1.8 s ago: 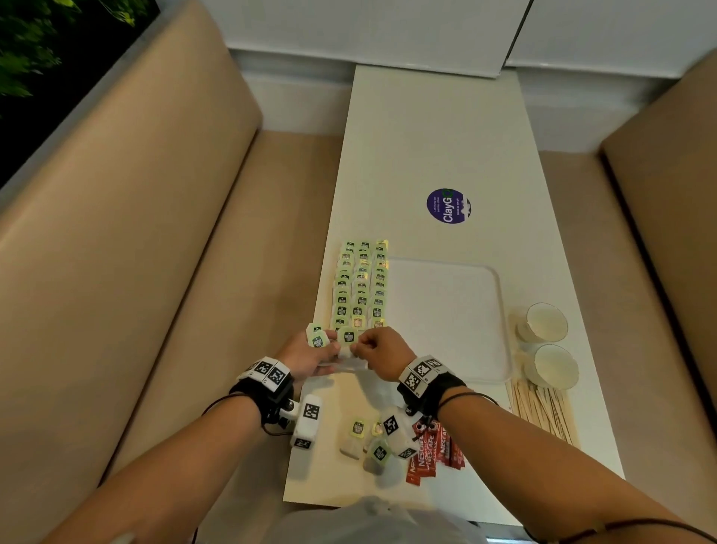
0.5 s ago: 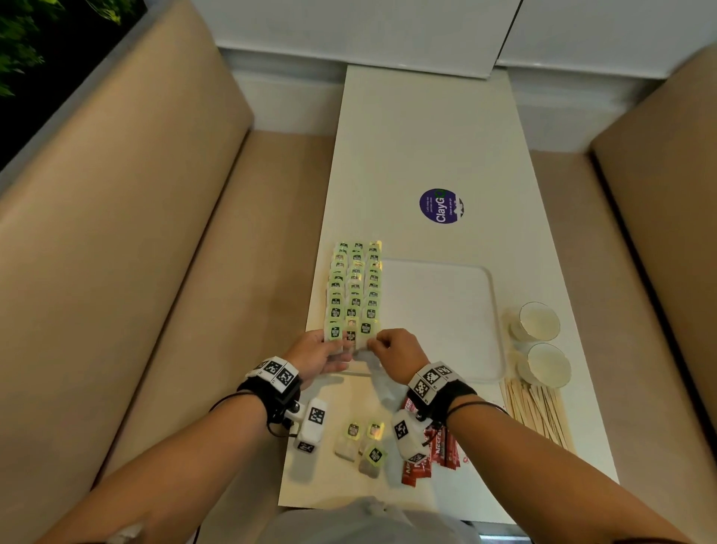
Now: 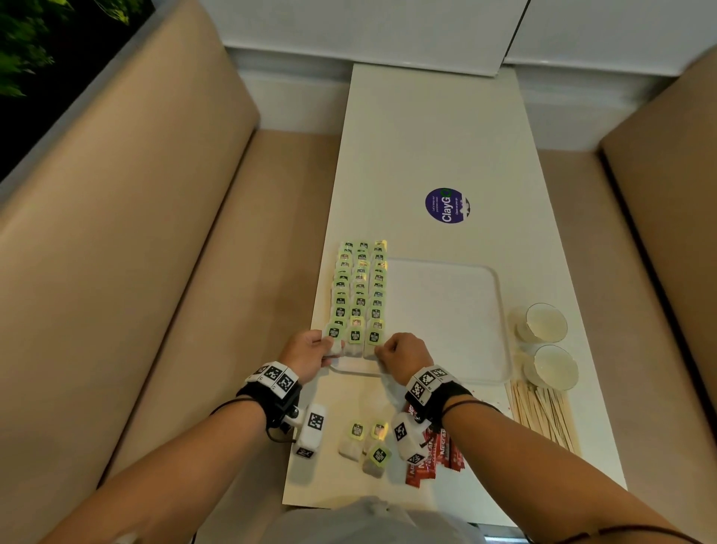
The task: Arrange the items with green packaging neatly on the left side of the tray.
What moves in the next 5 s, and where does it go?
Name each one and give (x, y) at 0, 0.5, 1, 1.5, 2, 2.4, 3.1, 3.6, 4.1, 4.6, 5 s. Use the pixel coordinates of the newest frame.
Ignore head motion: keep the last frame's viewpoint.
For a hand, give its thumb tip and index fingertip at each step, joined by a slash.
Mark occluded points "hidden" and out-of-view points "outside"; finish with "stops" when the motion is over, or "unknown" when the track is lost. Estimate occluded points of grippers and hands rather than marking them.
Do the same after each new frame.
green-lidded creamer cup: (354, 439) (354, 439) (354, 439) (354, 439) (354, 439) (354, 439) (354, 439) (354, 439) (354, 439) (352, 429) (347, 407)
green-lidded creamer cup: (378, 459) (378, 459) (378, 459) (378, 459) (378, 459) (378, 459) (378, 459) (378, 459) (378, 459) (375, 457) (376, 439)
left hand: (330, 340)/(339, 345) (326, 342)/(332, 348) (329, 343)/(332, 341) (332, 342)/(332, 338) (321, 356)/(321, 353) (317, 362)/(315, 358) (352, 347)/(333, 344) (353, 345)/(333, 343) (358, 427)/(353, 402) (355, 447)/(356, 416) (352, 422)/(352, 414)
right hand: (378, 347)/(384, 362) (385, 347)/(380, 342) (363, 337)/(360, 342) (346, 346)/(353, 357) (347, 355)/(352, 368) (344, 355)/(351, 364) (369, 351)/(372, 351) (367, 349)/(371, 349) (372, 441)/(373, 408) (374, 449)/(377, 419) (379, 429)/(376, 417)

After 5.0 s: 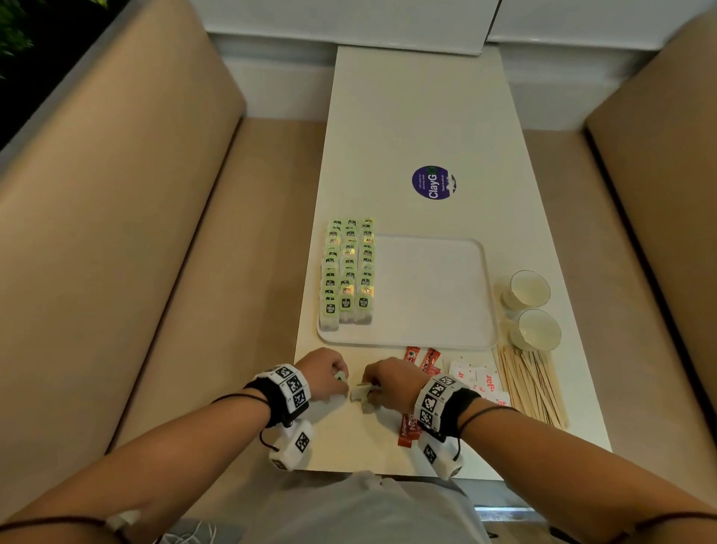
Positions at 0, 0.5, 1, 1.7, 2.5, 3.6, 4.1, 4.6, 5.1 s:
green-lidded creamer cup: (339, 376) (333, 371) (326, 359) (322, 352) (308, 332) (313, 320) (313, 321) (314, 322) (323, 315)
green-lidded creamer cup: (360, 393) (353, 359) (350, 335) (348, 324) (346, 312) hidden (345, 311) stops
green-lidded creamer cup: (367, 404) (364, 355) (334, 339) (326, 327) (326, 329) (339, 308) (365, 307) (364, 311) (365, 313)
left hand: (345, 389)/(344, 382) (355, 340)/(358, 360) (344, 343)/(342, 336) (347, 336)/(341, 328) (328, 332)/(328, 312) (336, 319)/(332, 321) (332, 327)/(332, 324) (328, 327)/(332, 324) (323, 326)/(334, 318)
right hand: (371, 394)/(368, 385) (363, 363)/(364, 357) (353, 341)/(352, 326) (352, 331)/(366, 340) (344, 317)/(359, 324) (337, 317)/(355, 327) (370, 314)/(379, 328) (366, 321)/(373, 329) (371, 309)/(371, 301)

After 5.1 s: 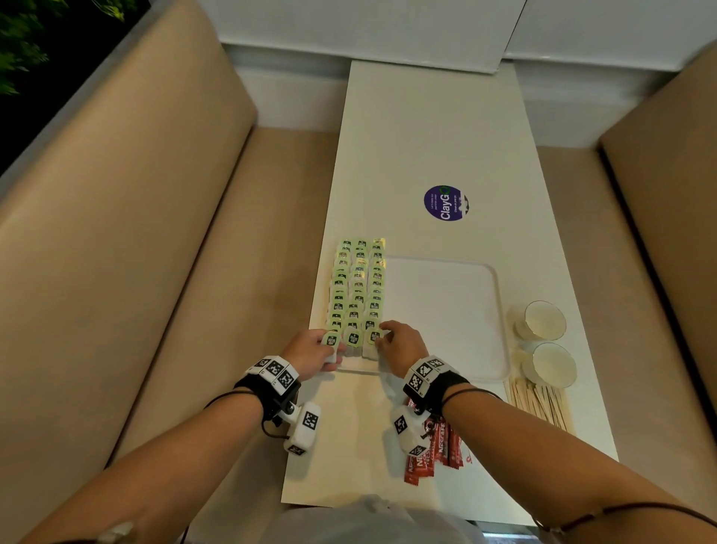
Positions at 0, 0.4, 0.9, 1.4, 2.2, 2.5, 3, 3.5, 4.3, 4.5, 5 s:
green-lidded creamer cup: (330, 341) (341, 339) (349, 334) (351, 344) stops
left hand: (330, 352)/(342, 345) (340, 345)/(351, 335) (343, 344)/(340, 343) (330, 352)/(330, 348) (340, 344)/(323, 332) (348, 349)/(324, 331) (343, 340)/(324, 323) (329, 313)/(323, 297) (331, 297)/(326, 280) (331, 292)/(327, 276) (330, 280)/(327, 264)
right hand: (380, 335)/(380, 326) (367, 328)/(368, 328) (357, 338)/(360, 345) (358, 351)/(359, 362) (377, 349)/(390, 361) (374, 345)/(383, 350) (370, 332)/(388, 324) (369, 326)/(368, 314) (363, 305)/(367, 288) (371, 296)/(374, 283) (369, 280)/(372, 269)

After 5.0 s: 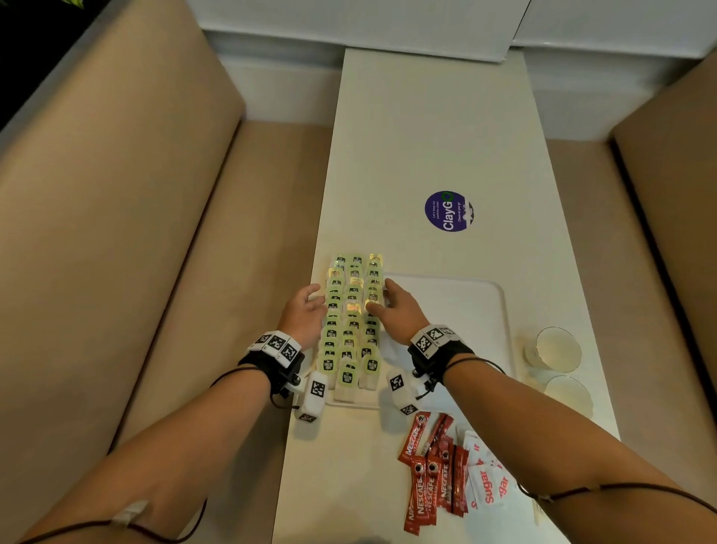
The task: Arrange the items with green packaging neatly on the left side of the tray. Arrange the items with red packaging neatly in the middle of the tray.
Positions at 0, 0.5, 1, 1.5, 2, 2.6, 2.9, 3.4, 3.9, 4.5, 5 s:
red Nescafe sachet: hidden hidden hidden hidden (449, 456) (474, 460) (474, 428) (461, 399) (456, 375) (443, 366) (428, 342)
red Nescafe sachet: hidden hidden hidden hidden hidden (457, 451) (465, 442) (431, 392) (416, 373) (403, 356) (382, 338)
red Nescafe sachet: (414, 437) (414, 437) (414, 437) (414, 437) (414, 437) (423, 442) (431, 439) (413, 423) (398, 423) (382, 406) (370, 393)
left hand: (322, 306)/(319, 286) (324, 307)/(320, 288) (341, 333)/(346, 326) (404, 424)/(396, 420) (426, 444)/(407, 446) (436, 443)/(432, 453) (450, 402)/(463, 412) (430, 366)/(444, 380) (439, 367)/(438, 374) (423, 363)/(426, 357) (401, 338)/(402, 335)
right hand: (365, 306)/(368, 292) (362, 295)/(368, 280) (393, 326)/(393, 312) (449, 420)/(471, 438) (445, 463)/(466, 462) (460, 442)/(479, 456) (467, 410)/(478, 427) (460, 384)/(460, 391) (469, 381)/(468, 378) (466, 366)/(454, 364) (459, 343)/(453, 345)

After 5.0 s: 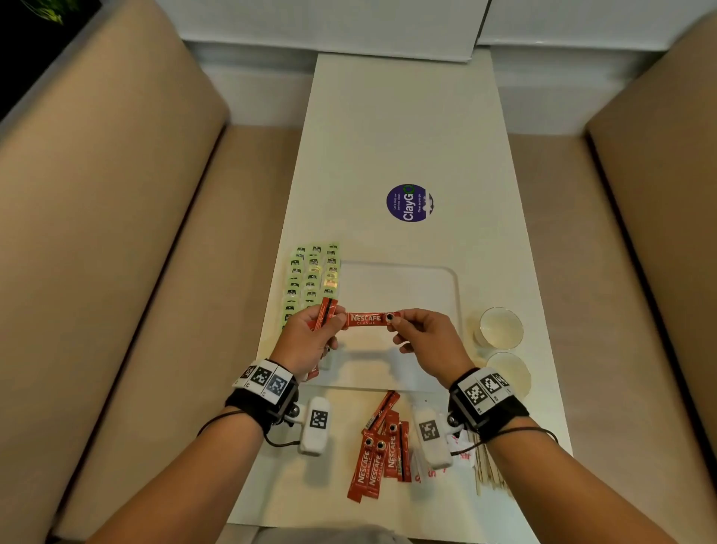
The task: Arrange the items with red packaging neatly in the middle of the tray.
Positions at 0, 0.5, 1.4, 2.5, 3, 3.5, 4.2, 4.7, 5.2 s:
red Nescafe sachet: (367, 320) (368, 274) (362, 268) stops
red Nescafe sachet: (324, 316) (319, 300) (320, 299) (356, 321) (358, 314) (358, 293) (360, 280) stops
red Nescafe sachet: (314, 368) (300, 344) (300, 346) (305, 360) (306, 359) (305, 347) (303, 345) (304, 345) (328, 314)
left hand: (341, 316)/(343, 313) (331, 302)/(337, 298) (325, 301)/(334, 303) (348, 327)/(355, 318) (335, 310)/(339, 317) (330, 295)/(337, 297) (321, 298)/(331, 299) (320, 304)/(331, 301) (306, 280)/(323, 277)
right hand: (396, 320)/(390, 322) (392, 276)/(385, 281) (380, 267)/(376, 280) (363, 314)/(362, 305) (380, 314)/(378, 319) (384, 290)/(379, 299) (375, 278)/(375, 289) (375, 278)/(378, 290) (339, 311)/(345, 313)

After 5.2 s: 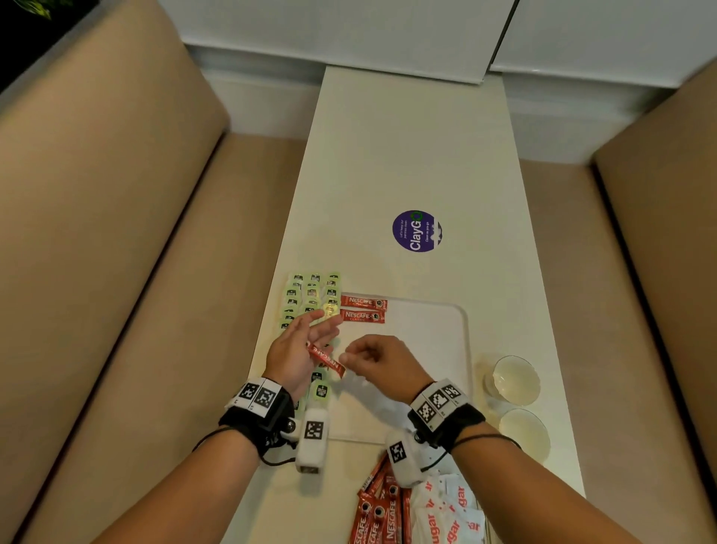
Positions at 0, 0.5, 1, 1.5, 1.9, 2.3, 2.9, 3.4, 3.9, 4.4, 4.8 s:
red Nescafe sachet: (326, 359) (356, 358) (365, 371) (361, 356) (365, 345) (362, 336) (361, 330) stops
left hand: (303, 318)/(323, 315) (338, 346)/(344, 346) (367, 385)/(363, 374) (338, 351)/(341, 351) (340, 349)/(341, 353) (350, 350)/(348, 337) (359, 360)/(346, 315) (364, 358)/(348, 314) (363, 372)/(349, 331) (365, 369)/(353, 325) (367, 398)/(363, 381)
right hand: (339, 357)/(346, 358) (362, 370)/(360, 351) (370, 357)/(365, 364) (378, 365)/(374, 373) (392, 339)/(387, 345) (384, 332)/(382, 342) (376, 320)/(369, 313) (379, 319)/(373, 308) (379, 330)/(374, 327) (383, 327)/(376, 323) (382, 379)/(377, 372)

